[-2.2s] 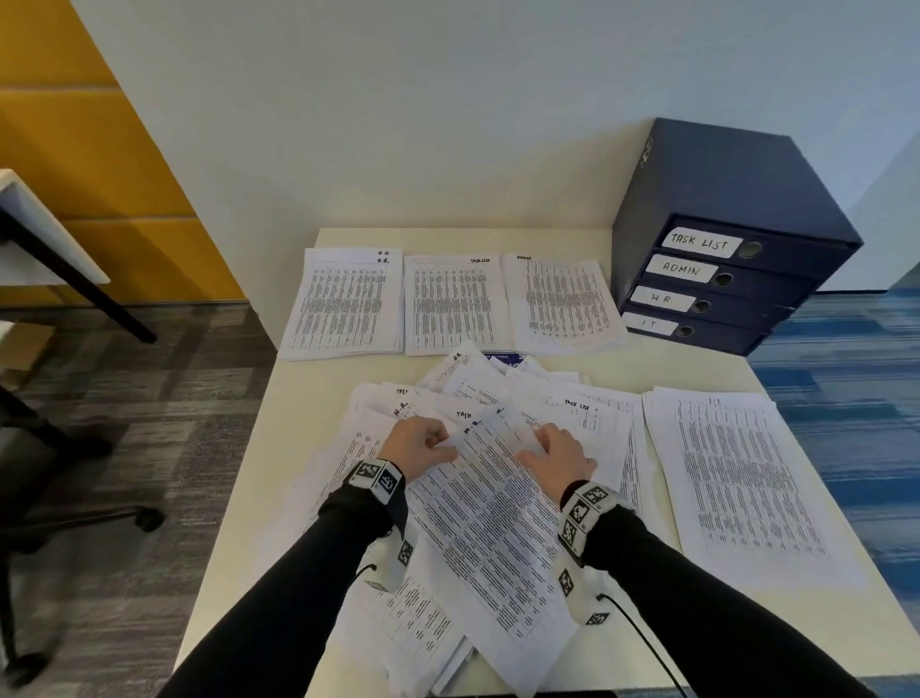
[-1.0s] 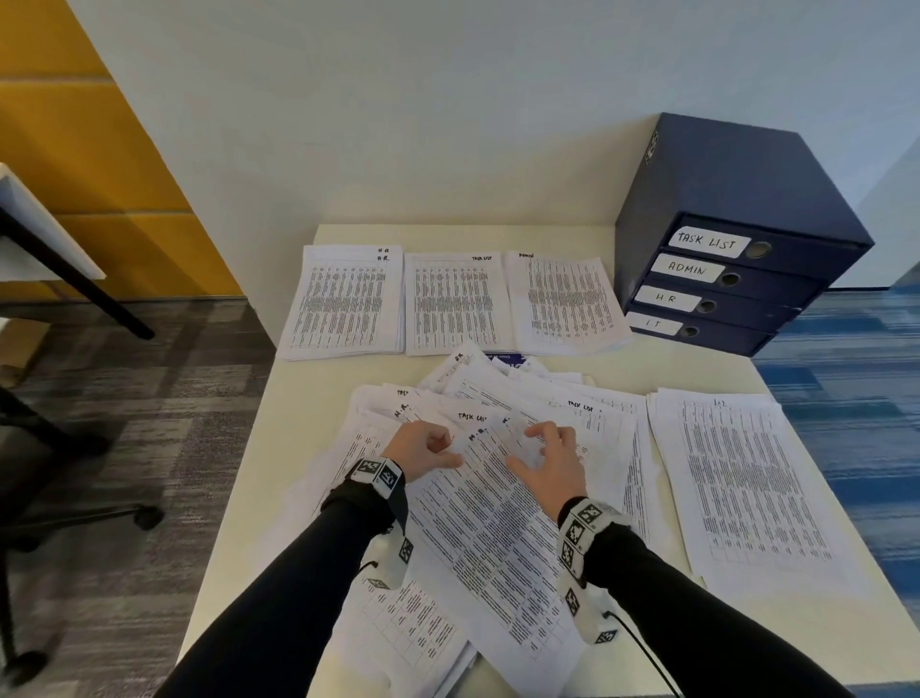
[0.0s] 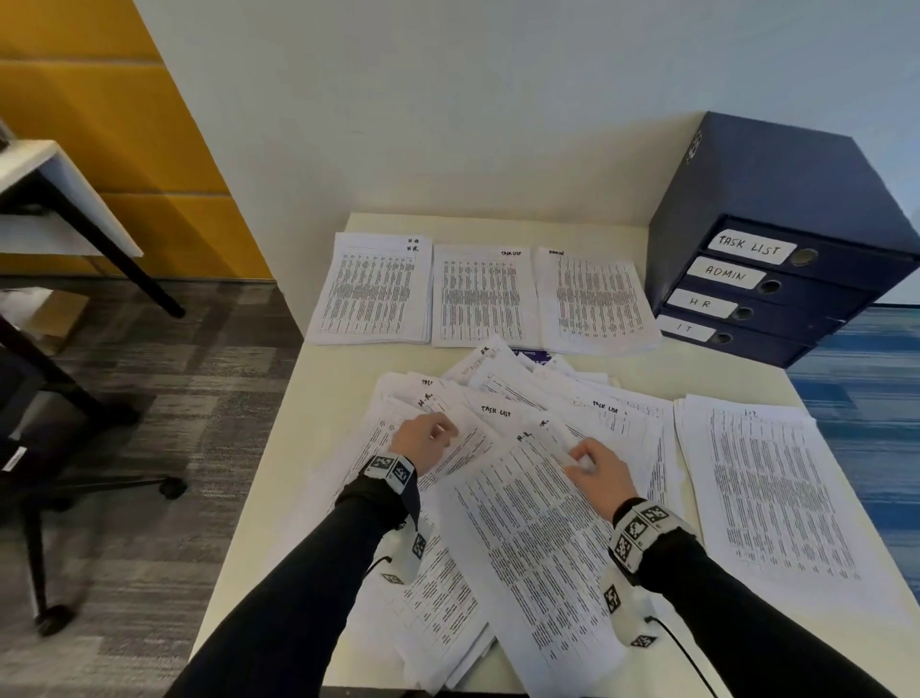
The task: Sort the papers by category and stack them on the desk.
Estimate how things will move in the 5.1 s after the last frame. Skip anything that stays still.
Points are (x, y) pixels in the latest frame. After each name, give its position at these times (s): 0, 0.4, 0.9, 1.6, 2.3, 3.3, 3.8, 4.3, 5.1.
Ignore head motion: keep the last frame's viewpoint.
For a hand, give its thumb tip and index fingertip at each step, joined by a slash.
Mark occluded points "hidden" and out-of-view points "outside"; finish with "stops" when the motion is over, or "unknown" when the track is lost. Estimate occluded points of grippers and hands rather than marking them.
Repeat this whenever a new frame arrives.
printed sheet marked H.R.: (539, 554) (556, 570) (646, 485) (558, 503) (537, 514) (529, 511) stops
few printed sheets marked H.R.: hidden hidden hidden hidden hidden (507, 377) (510, 381) (518, 377) (556, 338)
left hand: (444, 429)/(454, 434) (412, 452)/(405, 447) (424, 451)/(415, 449) (447, 380)/(439, 356) (481, 376)/(491, 366) (485, 355)/(482, 360) (497, 373)/(484, 358) (498, 363)/(488, 359) (512, 301)/(500, 293)
right hand: (568, 466)/(570, 463) (598, 491)/(589, 482) (740, 480)/(752, 462) (612, 450)/(613, 436) (583, 461)/(576, 448) (574, 463)/(571, 451) (576, 465)/(571, 456) (566, 457)/(567, 452) (564, 455)/(574, 457)

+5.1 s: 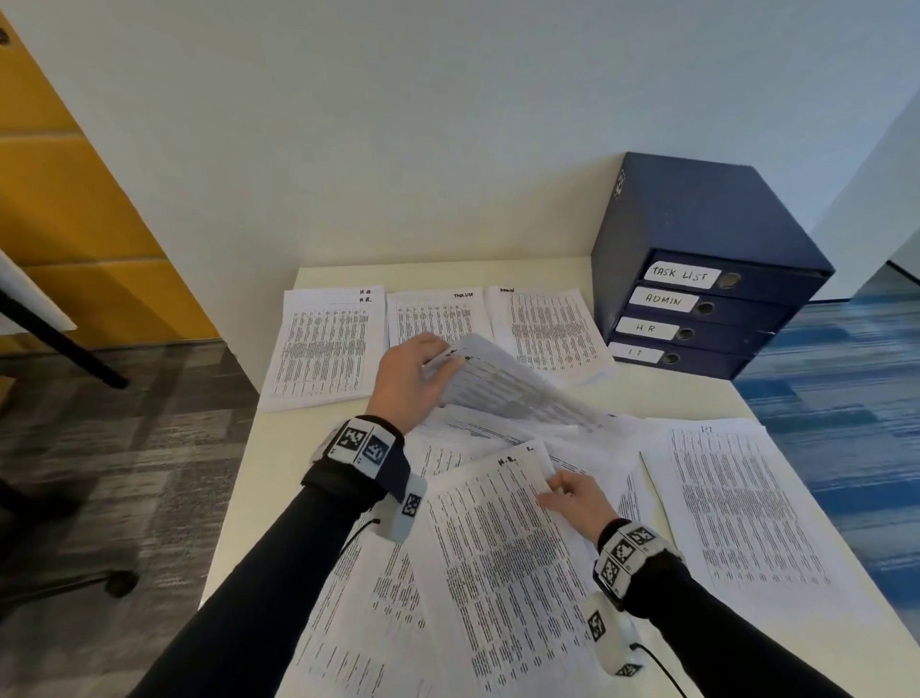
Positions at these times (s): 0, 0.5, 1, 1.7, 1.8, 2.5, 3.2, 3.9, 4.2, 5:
printed sheet marked H.R.: (506, 564) (513, 566) (542, 558) (546, 563) (545, 565) (546, 567) (543, 572) (510, 603) (532, 574) (535, 402)
few printed sheets marked H.R.: (510, 386) (463, 321) (430, 576) (472, 615) (472, 619) (469, 614) (464, 618) (505, 603) hidden hidden
left hand: (462, 355)/(450, 346) (406, 215)/(406, 213) (457, 451)/(445, 443) (487, 541)/(470, 492) (481, 528)/(473, 495) (483, 510)/(485, 501) (478, 523)/(487, 501) (506, 490)/(505, 486) (510, 447)/(490, 436) (485, 410)/(459, 391)
right hand: (535, 499)/(545, 500) (560, 490)/(565, 484) (564, 503)/(568, 491) (544, 524)/(547, 514) (545, 524)/(546, 515) (546, 524)/(547, 516) (552, 528)/(553, 510) (524, 528)/(552, 485) (560, 527)/(557, 508) (556, 430)/(572, 406)

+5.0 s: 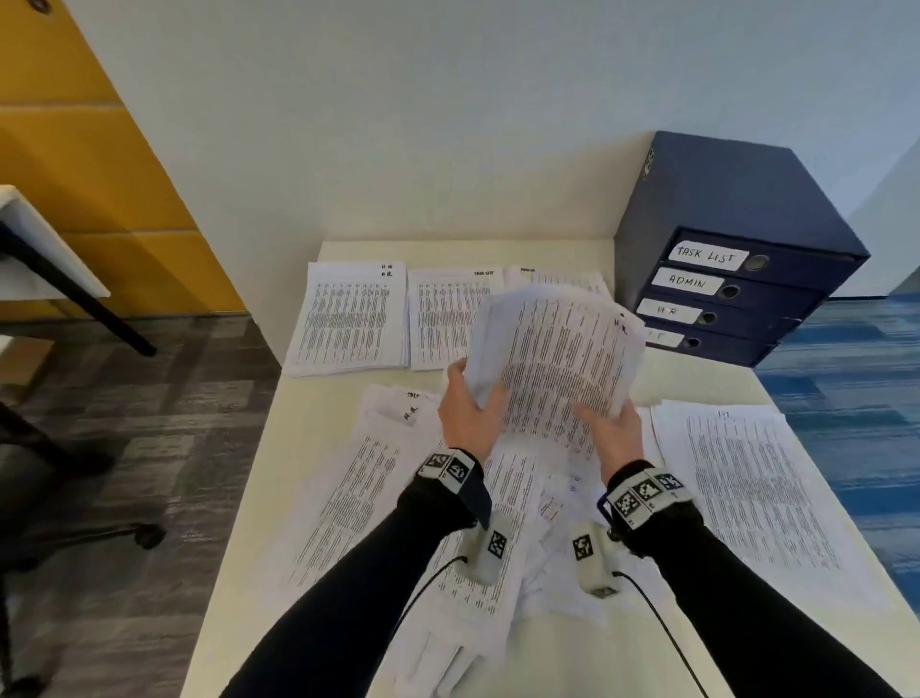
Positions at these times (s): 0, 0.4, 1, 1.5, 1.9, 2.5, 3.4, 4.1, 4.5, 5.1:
printed sheet marked H.R.: (553, 374) (549, 426) (539, 526) (542, 532) (542, 533) (540, 528) (535, 548) (501, 375) (491, 364) (494, 356)
printed sheet marked H.R.: hidden hidden (426, 421) (427, 444) (423, 455) (443, 384) (510, 539) hidden hidden hidden
left hand: (504, 380)/(479, 360) (411, 404)/(412, 394) (418, 407)/(417, 415) (412, 420)/(410, 425) (413, 435)/(416, 433) (429, 339)/(432, 344) (523, 429)/(526, 433) (447, 344)/(422, 326) (452, 387)/(426, 366) (432, 409)/(418, 396)
right hand: (573, 403)/(591, 381) (602, 425)/(603, 415) (591, 508)/(604, 493) (588, 517)/(587, 504) (590, 520)/(589, 509) (598, 511)/(592, 502) (538, 484)/(561, 475) (552, 389)/(556, 357) (537, 399)/(551, 379) (531, 420)/(533, 414)

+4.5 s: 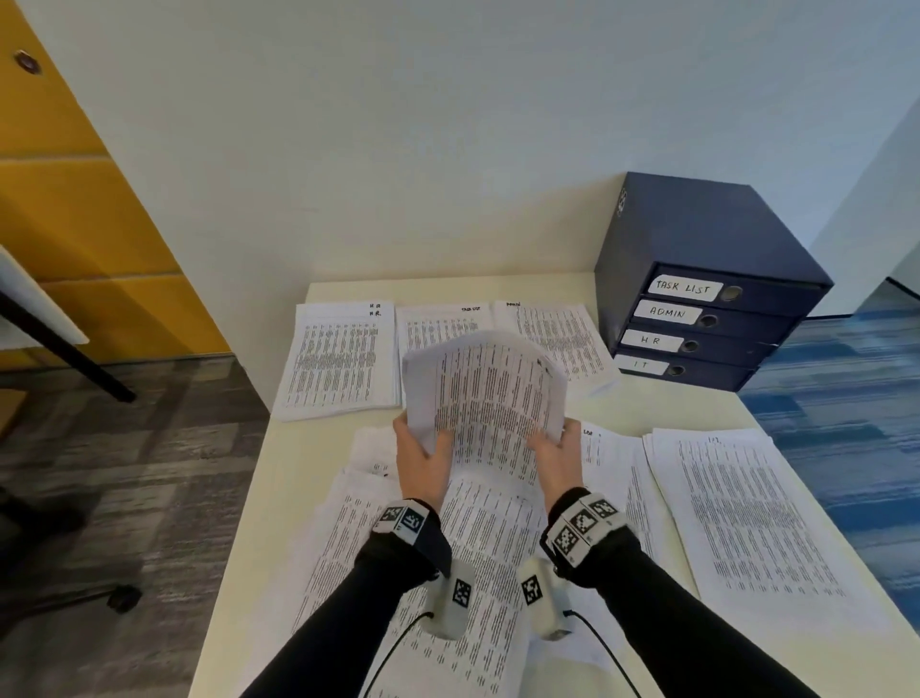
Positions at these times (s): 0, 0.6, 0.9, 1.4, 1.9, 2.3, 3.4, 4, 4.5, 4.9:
printed sheet marked H.R.: (484, 403) (486, 393) (401, 353) (345, 350) (348, 360) stops
printed sheet marked Task List: (482, 568) (482, 568) (482, 568) (482, 568) (482, 568) (476, 595) (546, 601) (541, 612) (494, 601) (509, 630)
printed sheet marked Task List: hidden hidden hidden hidden hidden hidden (389, 612) (413, 570) (418, 550) (420, 558)
left hand: (447, 428)/(420, 408) (427, 451)/(412, 437) (365, 421)/(358, 411) (286, 400)/(278, 394) (430, 458)/(425, 452) (429, 483)/(417, 475) (367, 490)/(359, 490) (361, 479)/(361, 486) (401, 493)/(393, 471) (402, 516)/(395, 493)
right hand: (533, 436)/(545, 415) (526, 457)/(528, 450) (438, 402)/(451, 385) (378, 376)/(394, 391) (514, 461)/(512, 463) (556, 547)/(556, 529) (608, 528)/(610, 520) (599, 526)/(594, 528) (539, 510)/(549, 498) (529, 518)/(542, 504)

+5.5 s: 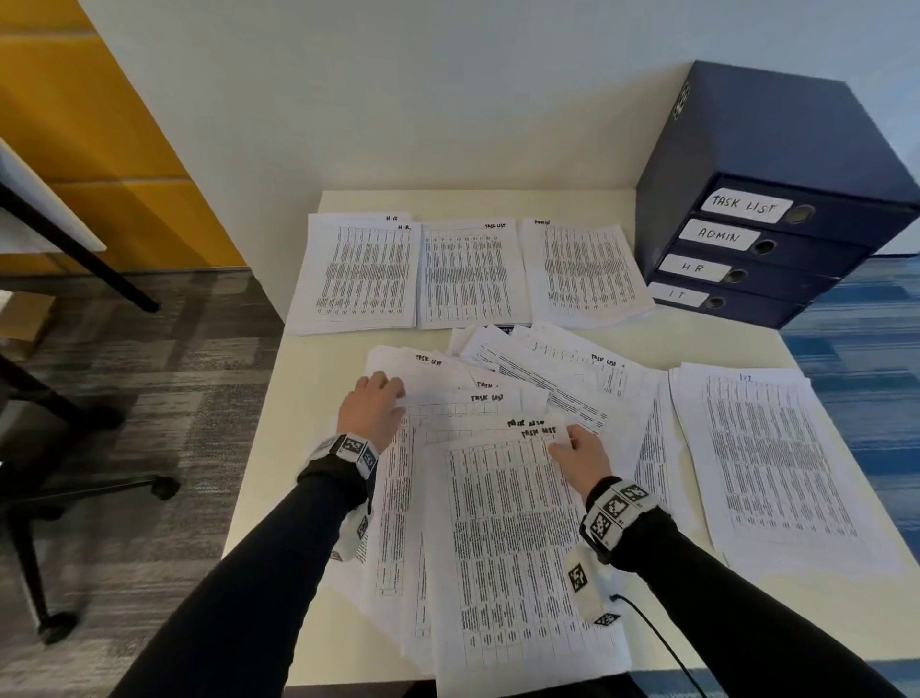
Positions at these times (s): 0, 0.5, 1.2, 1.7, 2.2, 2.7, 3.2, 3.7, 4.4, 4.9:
printed sheet marked Task List: (515, 544) (509, 548) (434, 525) (428, 532) (431, 522) (433, 510) hidden hidden hidden hidden
printed sheet marked Task List: (428, 482) (410, 498) hidden hidden hidden hidden hidden hidden hidden hidden
printed sheet marked Task List: hidden (507, 406) (507, 406) (483, 402) (466, 377) (579, 239) (445, 514) (436, 524) (425, 510) (387, 519)
printed sheet marked Task List: hidden hidden hidden hidden hidden hidden hidden (520, 417) (530, 274) (503, 493)
left hand: (402, 403)/(400, 392) (407, 442)/(419, 440) (364, 448)/(352, 421) (355, 453)/(344, 428) (353, 451)/(341, 428) (356, 438)/(340, 412) (383, 421)/(348, 417) (367, 454)/(341, 429) (358, 452)/(345, 389) (377, 435)/(391, 436)
right hand: (556, 446)/(556, 447) (536, 447)/(540, 440) (532, 421)/(522, 412) (494, 402)/(496, 406) (510, 373)/(509, 371) (699, 257)/(702, 245) (516, 420)/(512, 415) (526, 401)/(544, 390) (641, 250)/(647, 240) (564, 387)/(564, 379)

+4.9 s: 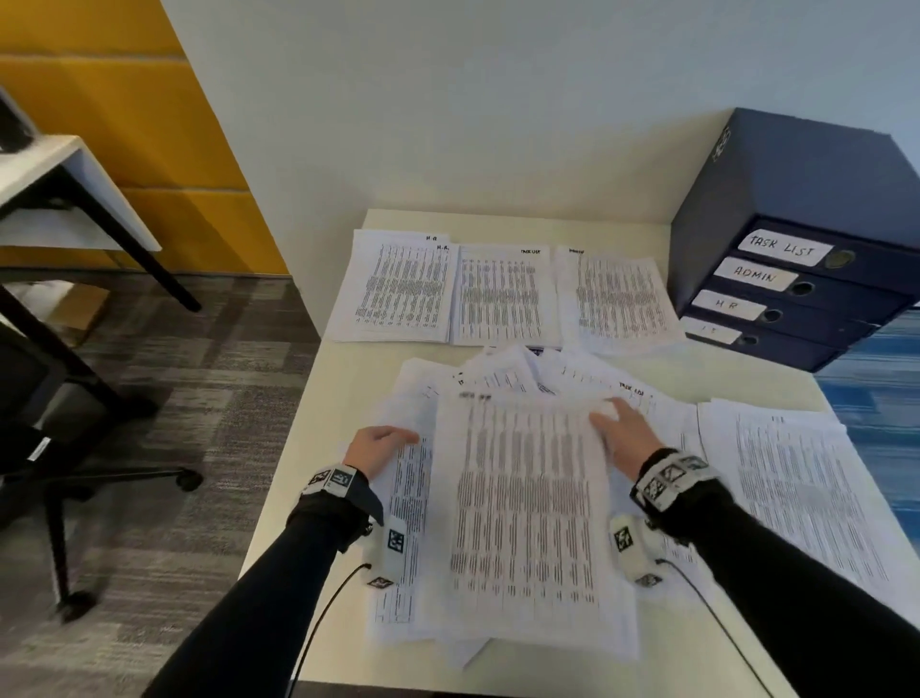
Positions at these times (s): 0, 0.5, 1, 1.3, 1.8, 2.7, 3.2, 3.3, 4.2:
printed sheet marked Task List: (525, 511) (487, 546) (459, 563) (479, 556) (500, 548) (511, 553) (482, 535) (482, 534) (504, 534)
left hand: (406, 442)/(420, 444) (421, 442)/(419, 445) (407, 432)/(400, 438) (393, 437)/(396, 430) (419, 443)/(410, 443) (406, 420)/(398, 437) (430, 442)/(401, 395) (434, 438)/(406, 392) (464, 431)/(443, 390)
right hand: (593, 411)/(592, 403) (540, 444)/(547, 430) (513, 476)/(530, 476) (529, 459)/(542, 466) (545, 445)/(551, 435) (560, 468)/(576, 473) (645, 426)/(653, 415) (682, 422)/(687, 429) (649, 412)/(655, 415)

